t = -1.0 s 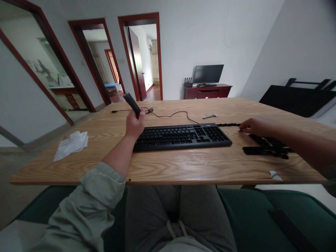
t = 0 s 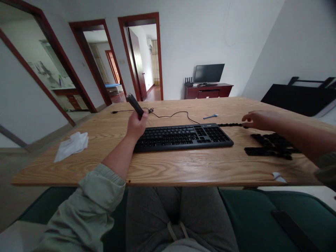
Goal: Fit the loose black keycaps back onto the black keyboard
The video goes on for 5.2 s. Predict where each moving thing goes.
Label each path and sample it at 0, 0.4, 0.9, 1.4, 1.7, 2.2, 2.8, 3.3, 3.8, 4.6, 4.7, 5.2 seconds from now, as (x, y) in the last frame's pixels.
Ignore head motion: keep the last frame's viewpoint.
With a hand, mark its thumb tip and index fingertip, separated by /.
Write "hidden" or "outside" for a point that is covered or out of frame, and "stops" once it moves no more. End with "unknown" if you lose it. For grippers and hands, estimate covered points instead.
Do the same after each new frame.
black pen-shaped keycap tool: (135, 106) (151, 122) (157, 124) (162, 122) (165, 121) (173, 123) (175, 121) (172, 121) (169, 119) (171, 121) stops
left hand: (147, 112)/(146, 113) (164, 130)/(159, 124) (163, 135)/(164, 132) (161, 137)/(159, 137) (161, 137)/(161, 136) (162, 138)/(163, 134) (160, 138)/(159, 133) (159, 137)/(159, 132) (160, 137)/(159, 138) (158, 138)/(161, 138) stops
right hand: (243, 123)/(243, 122) (171, 116)/(170, 108) (159, 131)/(156, 122) (161, 125)/(160, 125) (164, 124)/(164, 125) (164, 123)/(168, 125) (167, 122)/(170, 121) (163, 120)/(168, 121) (160, 122)/(164, 119) (161, 121)/(168, 122) (162, 121)/(168, 121) (164, 122)/(170, 120)

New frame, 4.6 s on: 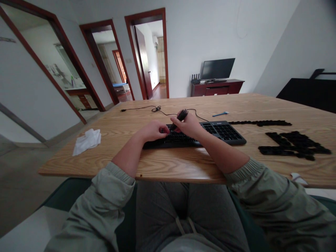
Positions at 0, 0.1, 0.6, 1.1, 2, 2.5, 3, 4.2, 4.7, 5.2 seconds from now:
black pen-shaped keycap tool: (180, 118) (180, 118) (182, 117) (182, 118) (184, 119) (185, 118) (188, 120) (186, 125) (175, 124) (173, 120)
left hand: (167, 135)/(169, 135) (167, 134)/(169, 135) (168, 134)/(170, 134) (168, 133)/(170, 134) (166, 135)/(170, 134) (169, 135)/(172, 135) (168, 132)/(168, 129) (166, 132)/(170, 131) (163, 130)/(171, 119) (176, 123)/(177, 121)
right hand: (170, 118)/(176, 119) (171, 118)/(177, 118) (173, 119)/(178, 117) (170, 117)/(177, 118) (173, 117)/(178, 120) (175, 119)/(180, 118) (177, 124)/(179, 120) (170, 130)/(173, 136) (162, 126)/(167, 132) (174, 133)/(170, 133)

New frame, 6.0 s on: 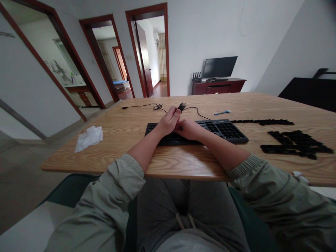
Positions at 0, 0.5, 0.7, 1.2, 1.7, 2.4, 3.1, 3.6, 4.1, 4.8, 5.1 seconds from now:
black pen-shaped keycap tool: (180, 110) (175, 110) (173, 109) (171, 108) (171, 108) (170, 108) (144, 99) (142, 98) (146, 99) (147, 102) (160, 107)
black keycap: hidden hidden hidden hidden hidden hidden hidden (184, 130) (218, 127) (257, 123) hidden
left hand: (180, 109)/(180, 115) (174, 108)/(176, 115) (172, 107)/(174, 114) (172, 106)/(172, 113) (171, 107)/(173, 113) (170, 105)/(172, 113) (141, 93)/(148, 100) (138, 95)/(145, 101) (142, 96)/(147, 101) (150, 97)/(150, 101) (162, 102)/(164, 104)
right hand: (175, 130)/(175, 133) (177, 134)/(175, 135) (177, 136)/(170, 131) (175, 135)/(169, 132) (175, 135)/(168, 132) (174, 136)/(168, 133) (174, 131)/(170, 118) (185, 132)/(181, 129) unknown

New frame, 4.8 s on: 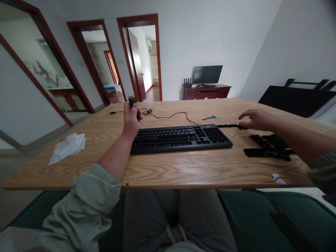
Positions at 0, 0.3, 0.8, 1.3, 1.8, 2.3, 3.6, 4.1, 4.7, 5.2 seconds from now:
black pen-shaped keycap tool: (134, 108) (147, 113) (156, 119) (167, 125) (166, 127) (167, 127) (169, 127) (170, 127) (170, 129) (170, 131)
left hand: (136, 103)/(137, 107) (148, 108)/(151, 110) (159, 126)/(159, 115) (152, 135)/(154, 134) (150, 132)/(152, 131) (154, 139)/(151, 131) (154, 139)/(155, 141) (156, 141)/(157, 142) (156, 135)/(155, 127) (158, 138)/(159, 136)
right hand: (239, 122)/(238, 121) (190, 117)/(190, 116) (152, 133)/(150, 131) (158, 132)/(158, 131) (156, 133)/(156, 129) (157, 132)/(158, 128) (160, 133)/(160, 133) (162, 133)/(162, 131) (162, 136)/(160, 131) (163, 137)/(159, 134)

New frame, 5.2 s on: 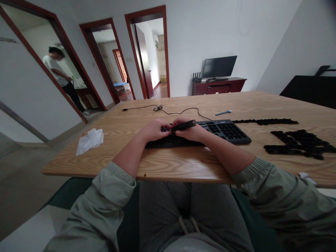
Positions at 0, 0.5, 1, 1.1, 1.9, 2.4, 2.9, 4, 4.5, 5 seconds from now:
black pen-shaped keycap tool: (183, 126) (183, 123) (184, 124) (183, 123) (182, 121) (181, 128) (180, 132) (183, 139) (183, 135) (181, 126)
left hand: (171, 133)/(172, 131) (168, 134)/(173, 131) (166, 134)/(172, 132) (165, 133)/(171, 130) (163, 125)/(165, 120) (166, 134)/(168, 134) (166, 134)/(167, 136) (169, 134)/(164, 127) (177, 138)/(183, 124) (175, 131)/(173, 124)
right hand: (176, 133)/(172, 129) (176, 132)/(172, 128) (176, 133)/(172, 129) (176, 133)/(172, 128) (171, 129)/(172, 124) (170, 130)/(172, 124) (171, 133)/(171, 127) (175, 135)/(167, 132) (172, 132)/(167, 117) (173, 135)/(167, 132)

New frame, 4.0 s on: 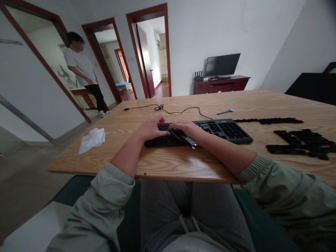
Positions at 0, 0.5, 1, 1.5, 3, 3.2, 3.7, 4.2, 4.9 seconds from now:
black pen-shaped keycap tool: (184, 138) (184, 134) (181, 125) (177, 122) (178, 117) (178, 116) (183, 122) stops
left hand: (169, 133)/(164, 126) (177, 137)/(183, 123) (175, 131)/(174, 123) (167, 131)/(168, 128) (170, 134)/(169, 130) (167, 130)/(169, 128) (169, 130)/(169, 128) (167, 130)/(167, 131) (167, 133)/(168, 132)
right hand: (176, 134)/(167, 131) (173, 131)/(168, 117) (173, 134)/(168, 132) (172, 134)/(168, 133) (166, 127)/(167, 128) (167, 128)/(167, 125) (171, 129)/(172, 129) (169, 130)/(173, 131) (172, 129)/(175, 129)

